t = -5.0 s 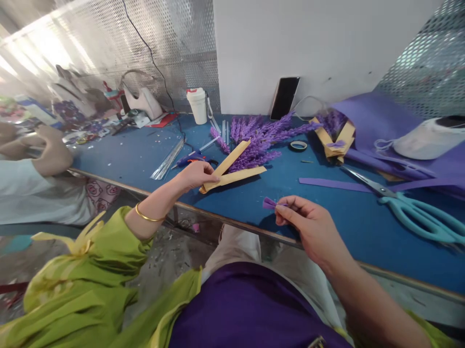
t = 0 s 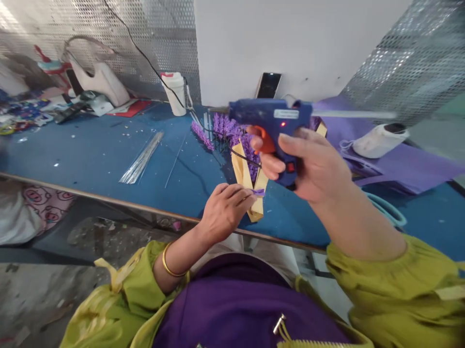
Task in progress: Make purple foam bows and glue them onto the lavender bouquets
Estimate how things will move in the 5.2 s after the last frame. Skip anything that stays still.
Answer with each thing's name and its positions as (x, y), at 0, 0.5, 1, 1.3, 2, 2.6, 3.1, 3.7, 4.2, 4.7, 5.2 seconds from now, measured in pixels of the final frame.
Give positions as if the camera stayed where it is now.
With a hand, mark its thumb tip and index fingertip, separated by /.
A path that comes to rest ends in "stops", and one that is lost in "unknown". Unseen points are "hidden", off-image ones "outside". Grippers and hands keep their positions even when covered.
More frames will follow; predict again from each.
small purple foam bow: (256, 192) (257, 192) (258, 201) stops
lavender bouquet in tan wrapping: (251, 168) (253, 168) (256, 172) (255, 174) (255, 174) (255, 174) (255, 174) (255, 173) (255, 173) (255, 174) (252, 178)
blue hot glue gun: (272, 121) (311, 167) (298, 183) (305, 185) (300, 190) (302, 192) (301, 192) (305, 191) (299, 195) (231, 163) (184, 141)
left hand: (252, 203)/(257, 197) (252, 199)/(255, 198) (254, 210)/(254, 211) (254, 210)/(259, 211) (253, 211)/(259, 211) (253, 210)/(259, 210) (253, 209)/(259, 210) (254, 209)/(259, 211) (253, 209)/(257, 211) stops
right hand: (274, 129)/(258, 139) (295, 180)/(288, 178) (288, 192)/(286, 182) (296, 195)/(289, 182) (294, 198)/(285, 185) (296, 200)/(287, 187) (296, 198)/(288, 185) (297, 198)/(291, 185) (292, 199)/(287, 190) unknown

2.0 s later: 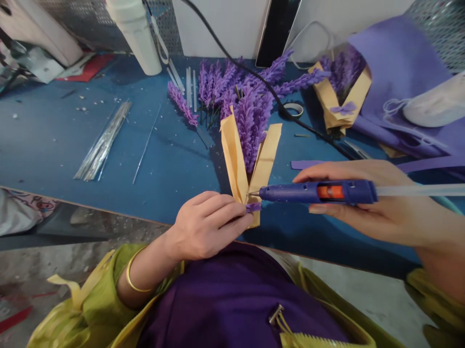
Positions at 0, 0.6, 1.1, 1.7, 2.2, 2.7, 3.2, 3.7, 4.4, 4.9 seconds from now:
small purple foam bow: (251, 208) (251, 207) (251, 208) (251, 207) (251, 208) (251, 208) (249, 207) (251, 207) (263, 204) (263, 193)
lavender bouquet in tan wrapping: (250, 164) (251, 164) (250, 164) (250, 163) (250, 163) (250, 163) (244, 172) (244, 166) (257, 163) (257, 160)
blue hot glue gun: (320, 192) (323, 196) (320, 196) (328, 194) (316, 200) (211, 148) (146, 116) (158, 138) stops
left hand: (244, 218)/(252, 219) (245, 217)/(252, 218) (245, 217)/(252, 218) (245, 218)/(252, 219) (245, 216)/(250, 219) (245, 217)/(249, 220) (245, 217)/(248, 216) (242, 217)/(251, 217) (238, 206)/(259, 206) (242, 197)/(261, 194)
right hand: (308, 207)/(295, 185) (312, 212)/(299, 189) (313, 209)/(301, 186) (313, 210)/(306, 187) (305, 213)/(298, 195) unknown

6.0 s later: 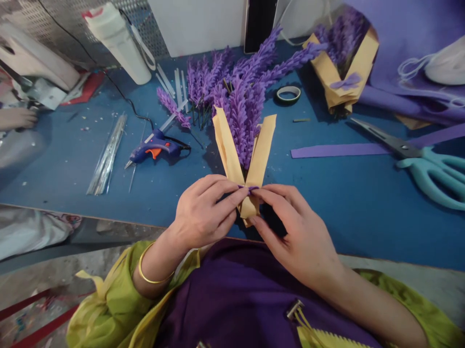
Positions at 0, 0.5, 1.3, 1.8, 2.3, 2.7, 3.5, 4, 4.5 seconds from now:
right hand: (257, 214)/(252, 192) (255, 215)/(251, 192) (253, 213)/(249, 193) (253, 213)/(249, 192) (255, 214)/(251, 192) (250, 220)/(247, 193) (250, 221)/(246, 198) (251, 219)/(247, 196) (269, 217)/(268, 191)

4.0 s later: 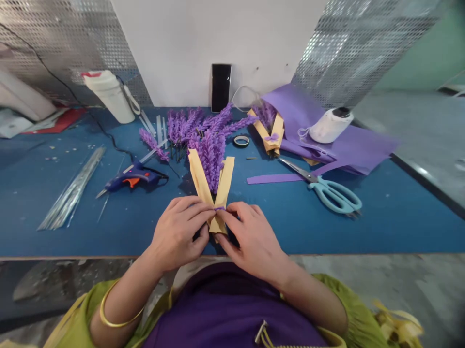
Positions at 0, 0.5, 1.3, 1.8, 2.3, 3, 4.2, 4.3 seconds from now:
small purple foam bow: (217, 209) (217, 208) (214, 211) (211, 211) (208, 212) (213, 210) (217, 209) (217, 208)
left hand: (206, 221)/(218, 213) (198, 219)/(215, 213) (204, 230)/(214, 219) (205, 238)/(213, 223) (205, 239)/(211, 225) (204, 239)/(212, 224) (212, 218)/(216, 211) (212, 218)/(217, 209)
right hand: (220, 234)/(216, 214) (232, 228)/(229, 207) (212, 241)/(214, 210) (216, 237)/(214, 210) (218, 246)/(212, 208) (233, 212)/(227, 204) (222, 203)/(223, 207) (222, 204)/(223, 207)

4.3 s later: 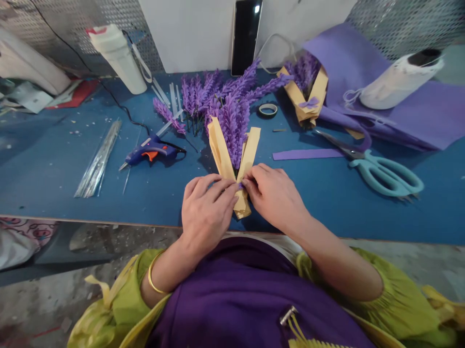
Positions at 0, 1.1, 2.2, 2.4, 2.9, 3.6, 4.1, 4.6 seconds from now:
left hand: (236, 196)/(241, 186) (237, 188)/(239, 186) (234, 189)/(238, 187) (234, 189)/(238, 186) (235, 187)/(236, 187) (234, 186)/(236, 187) stops
right hand: (245, 181)/(246, 185) (244, 179)/(247, 185) (247, 191)/(239, 193) (248, 189)/(239, 192) (243, 184)/(242, 186) (240, 184)/(242, 189) (246, 180)/(239, 186) (244, 183)/(239, 186)

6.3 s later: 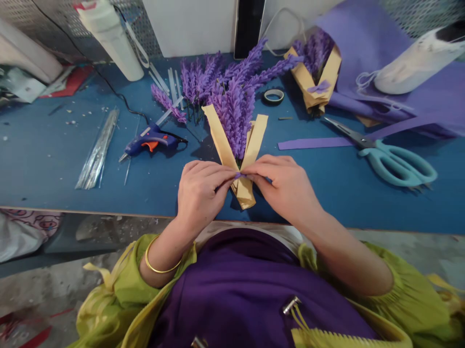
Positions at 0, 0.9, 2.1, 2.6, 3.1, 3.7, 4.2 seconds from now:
left hand: (235, 176)/(240, 176) (222, 176)/(230, 167) (222, 179)/(230, 170) (217, 178)/(223, 168) (165, 180)/(172, 195) (158, 231)/(159, 230) (182, 234)/(186, 225)
right hand: (252, 172)/(240, 176) (257, 195)/(243, 173) (261, 192)/(240, 177) (288, 189)/(281, 170) (282, 194)/(273, 179) (294, 188)/(285, 179) (302, 151)/(303, 150)

